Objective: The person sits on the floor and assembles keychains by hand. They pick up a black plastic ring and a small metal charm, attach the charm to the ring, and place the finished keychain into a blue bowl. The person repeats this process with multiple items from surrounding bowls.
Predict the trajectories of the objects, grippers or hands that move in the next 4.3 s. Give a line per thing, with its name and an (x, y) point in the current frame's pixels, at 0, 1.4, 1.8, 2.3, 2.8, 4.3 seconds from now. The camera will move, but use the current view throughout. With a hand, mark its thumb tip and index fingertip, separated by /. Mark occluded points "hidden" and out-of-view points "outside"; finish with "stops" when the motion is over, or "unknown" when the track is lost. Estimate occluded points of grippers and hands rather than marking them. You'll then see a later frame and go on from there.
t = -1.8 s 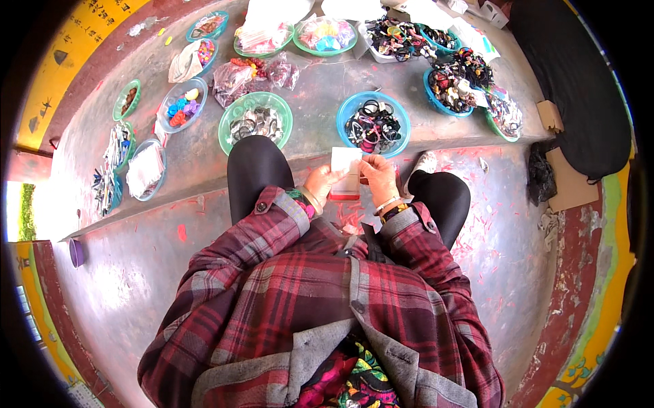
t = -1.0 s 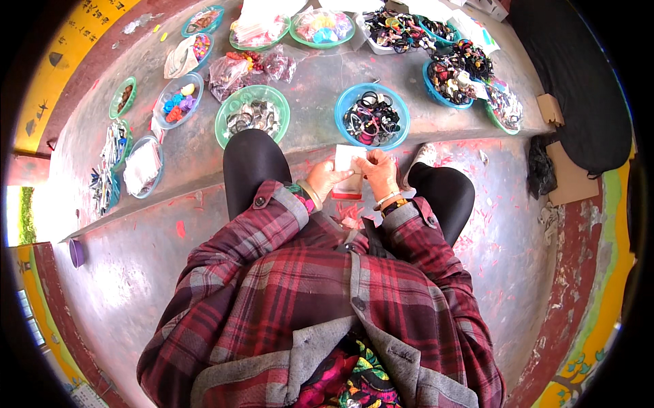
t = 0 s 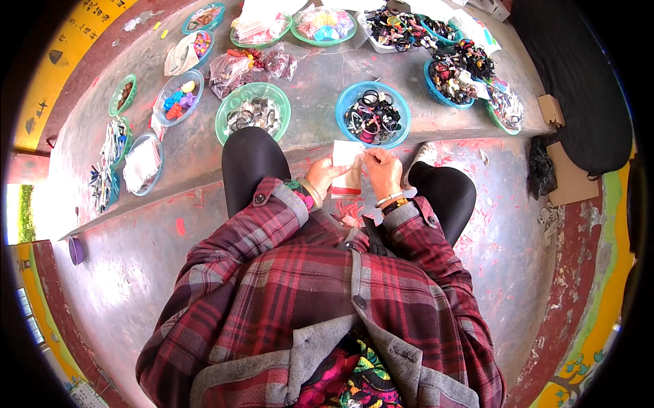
stack of small plastic bags with red strip: (346, 168) (345, 161) (346, 163) (323, 160) (321, 132) (317, 130)
single small clear plastic bag: hidden hidden (358, 166) (375, 142) (386, 141) (347, 167)
left hand: (347, 165)/(352, 162) (336, 154)/(345, 154) (336, 155)/(345, 156) (313, 149)/(321, 154) (309, 129)/(306, 128) (344, 156)/(348, 150)
right hand: (364, 155)/(368, 155) (365, 152)/(360, 149) (374, 150)/(369, 149) (399, 141)/(395, 139) (390, 146)/(384, 144) (360, 164)/(356, 171)

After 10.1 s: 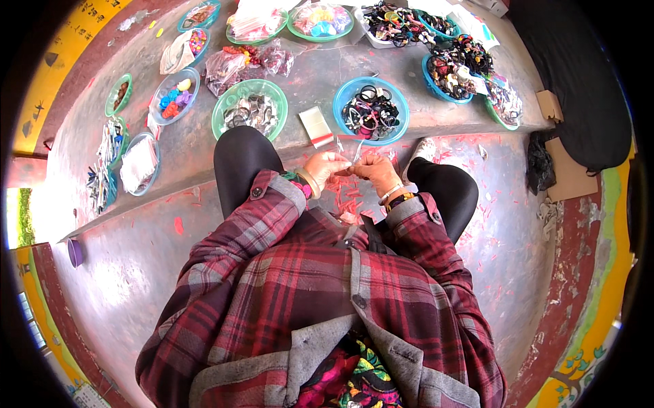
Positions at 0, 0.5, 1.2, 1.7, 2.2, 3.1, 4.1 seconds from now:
single small clear plastic bag: (349, 154) (349, 156) (349, 152) (348, 148) (349, 159) (348, 169) (348, 159)
left hand: (346, 162)/(346, 163) (345, 159)/(346, 160) (345, 157)/(348, 155) (341, 156)/(342, 155) (345, 164)/(348, 161) (349, 177)/(355, 172) (351, 162)/(355, 155)
right hand: (352, 168)/(356, 171) (352, 166)/(358, 172) (354, 173)/(353, 172) (368, 151)/(368, 144) (357, 162)/(353, 154) (352, 171)/(348, 175) (355, 164)/(348, 158)

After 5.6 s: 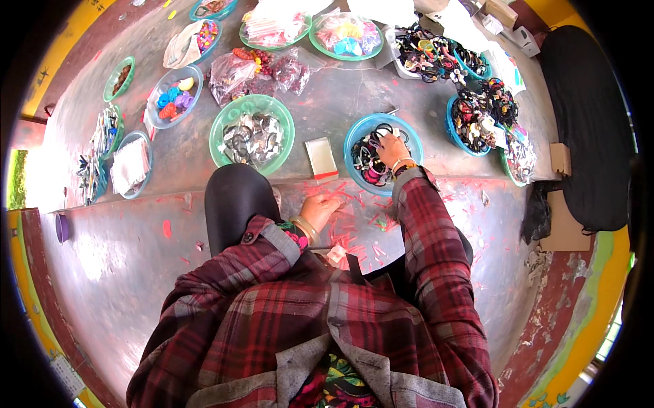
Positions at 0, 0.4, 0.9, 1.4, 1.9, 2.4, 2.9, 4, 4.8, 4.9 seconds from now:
single small clear plastic bag: (336, 194) (340, 199) (341, 201) (346, 202) (354, 204) (354, 206) (356, 209) (351, 207) stops
black hair tie ring: hidden (394, 156) (364, 201) (350, 197) (355, 200) (354, 206) (357, 211) (350, 212) stops
left hand: (337, 199)/(343, 199) (340, 197)/(345, 196) (342, 199)/(344, 201) (345, 200)/(350, 200) (349, 202)/(355, 200) (351, 203)/(359, 199) (352, 202)/(361, 199) (346, 193)/(354, 195) (337, 183)/(348, 184) (337, 183)/(348, 183)
right hand: (378, 147)/(380, 143) (400, 145)/(394, 148) (380, 200)/(380, 194) (359, 204)/(359, 198) (370, 201)/(366, 196) (366, 202)/(365, 195) (368, 200)/(368, 195) (368, 204)/(362, 198) (370, 197)/(369, 186) (364, 200)/(362, 192)

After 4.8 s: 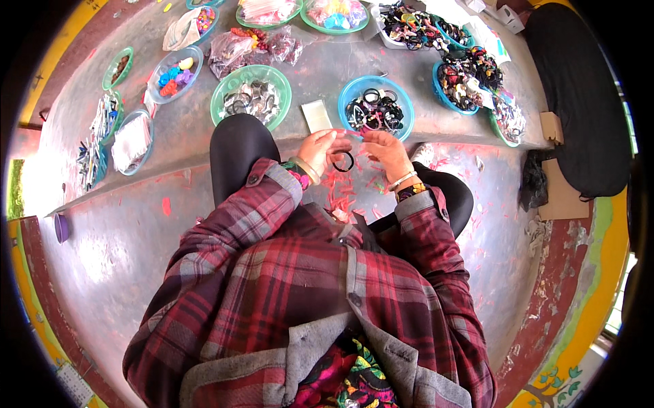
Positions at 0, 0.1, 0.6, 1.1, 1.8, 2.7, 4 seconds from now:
left hand: (334, 132)/(345, 134) (334, 131)/(344, 133) (341, 138)/(347, 136) (338, 138)/(344, 137) (343, 148)/(351, 145) (346, 157)/(351, 155) (346, 160)/(351, 155)
right hand: (366, 144)/(365, 136) (360, 146)/(358, 141) (363, 140)/(360, 142) (363, 141)/(358, 143) (355, 148)/(354, 144) (355, 154)/(358, 154) (355, 154)/(359, 154)

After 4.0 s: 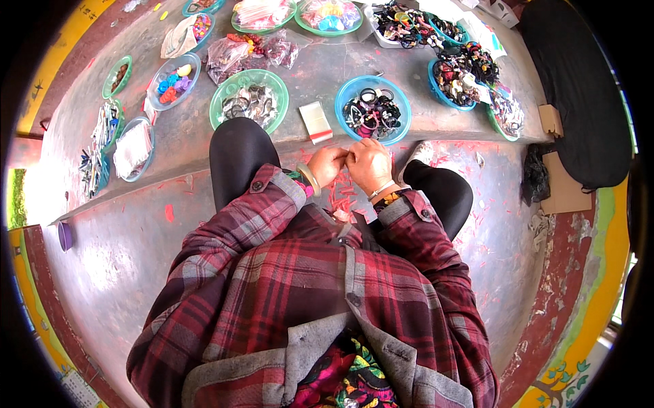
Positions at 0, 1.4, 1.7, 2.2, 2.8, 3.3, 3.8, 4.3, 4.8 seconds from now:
single small clear plastic bag: hidden (325, 145) (328, 147) (329, 146) (329, 147) (329, 150) (344, 158) (344, 162) (348, 163)
black hair tie ring: hidden (321, 154) (324, 156) (325, 156) (326, 156) (328, 157) (346, 165) (343, 171) (349, 169)
left hand: (345, 159)/(350, 155) (317, 133)/(322, 133) (321, 135)/(326, 135) (322, 135)/(326, 136) (323, 135)/(328, 136) (323, 135)/(329, 134) (336, 141)/(342, 139) (341, 147)/(343, 148) (337, 144)/(342, 142)
right hand: (353, 153)/(357, 153) (371, 153)/(371, 152) (362, 168)/(361, 161) (364, 185)/(364, 178) (361, 176)/(359, 176) (368, 148)/(361, 145) (357, 149)/(355, 148) stops

